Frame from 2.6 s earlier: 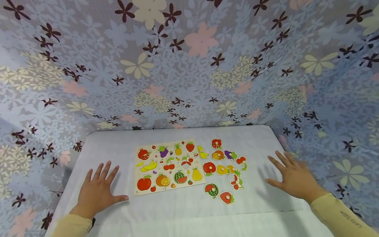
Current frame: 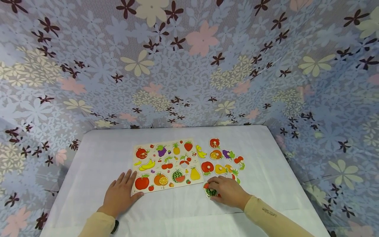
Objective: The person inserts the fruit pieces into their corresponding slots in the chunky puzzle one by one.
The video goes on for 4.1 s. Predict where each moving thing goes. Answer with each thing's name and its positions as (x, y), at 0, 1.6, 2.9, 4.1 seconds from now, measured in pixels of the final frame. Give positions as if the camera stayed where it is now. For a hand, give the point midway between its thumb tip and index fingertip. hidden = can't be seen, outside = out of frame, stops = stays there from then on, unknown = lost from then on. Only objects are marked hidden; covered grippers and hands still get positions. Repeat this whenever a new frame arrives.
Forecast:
watermelon puzzle piece: (210, 190) (210, 191) (185, 177) (179, 176)
right hand: (213, 192) (215, 193) (190, 179) (184, 178)

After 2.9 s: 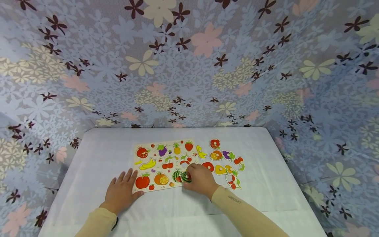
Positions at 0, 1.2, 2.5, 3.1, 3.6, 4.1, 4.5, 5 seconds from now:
right hand: (191, 179) (185, 178) (211, 172) (216, 172) (212, 170) (212, 171) (213, 171) (215, 172)

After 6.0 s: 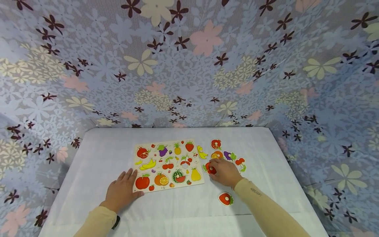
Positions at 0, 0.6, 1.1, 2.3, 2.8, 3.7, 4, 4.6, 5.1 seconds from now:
red apple puzzle piece: (210, 169) (211, 168) (210, 169) (210, 168) (178, 172) (141, 182) stops
right hand: (214, 171) (214, 170) (213, 170) (212, 168) (182, 172) (149, 180) (151, 180) (147, 180) (147, 181)

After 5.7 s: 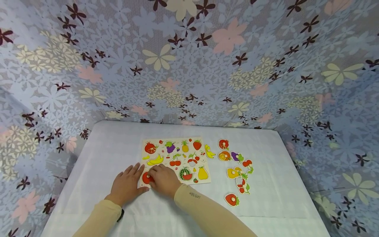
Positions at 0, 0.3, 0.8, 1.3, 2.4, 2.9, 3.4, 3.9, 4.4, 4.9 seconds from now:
right hand: (155, 178) (155, 178) (169, 176) (223, 179) (245, 187) stops

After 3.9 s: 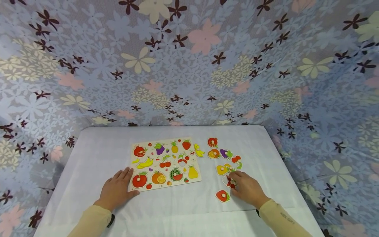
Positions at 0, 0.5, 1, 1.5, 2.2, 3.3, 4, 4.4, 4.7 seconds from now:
red and white fruit puzzle piece: (232, 182) (231, 181) (231, 181) (231, 182) (232, 181) (185, 161) (182, 161) stops
right hand: (234, 182) (235, 183) (234, 182) (232, 183) (233, 182) (188, 161) (185, 161) stops

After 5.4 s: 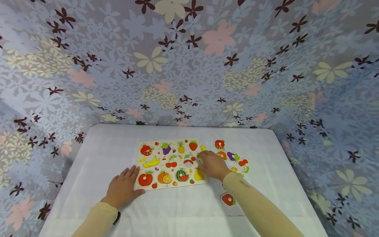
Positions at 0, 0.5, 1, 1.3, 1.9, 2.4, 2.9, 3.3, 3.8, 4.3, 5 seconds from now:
yellow pear puzzle piece: (228, 173) (228, 173) (229, 173) (229, 173) (226, 174) (224, 174) (221, 174) (221, 174) (212, 173) (200, 176) (199, 175)
right hand: (203, 161) (230, 166) (234, 174) (232, 175) (229, 174) (228, 176) (224, 176) (224, 175) (216, 174) (204, 177) (203, 176)

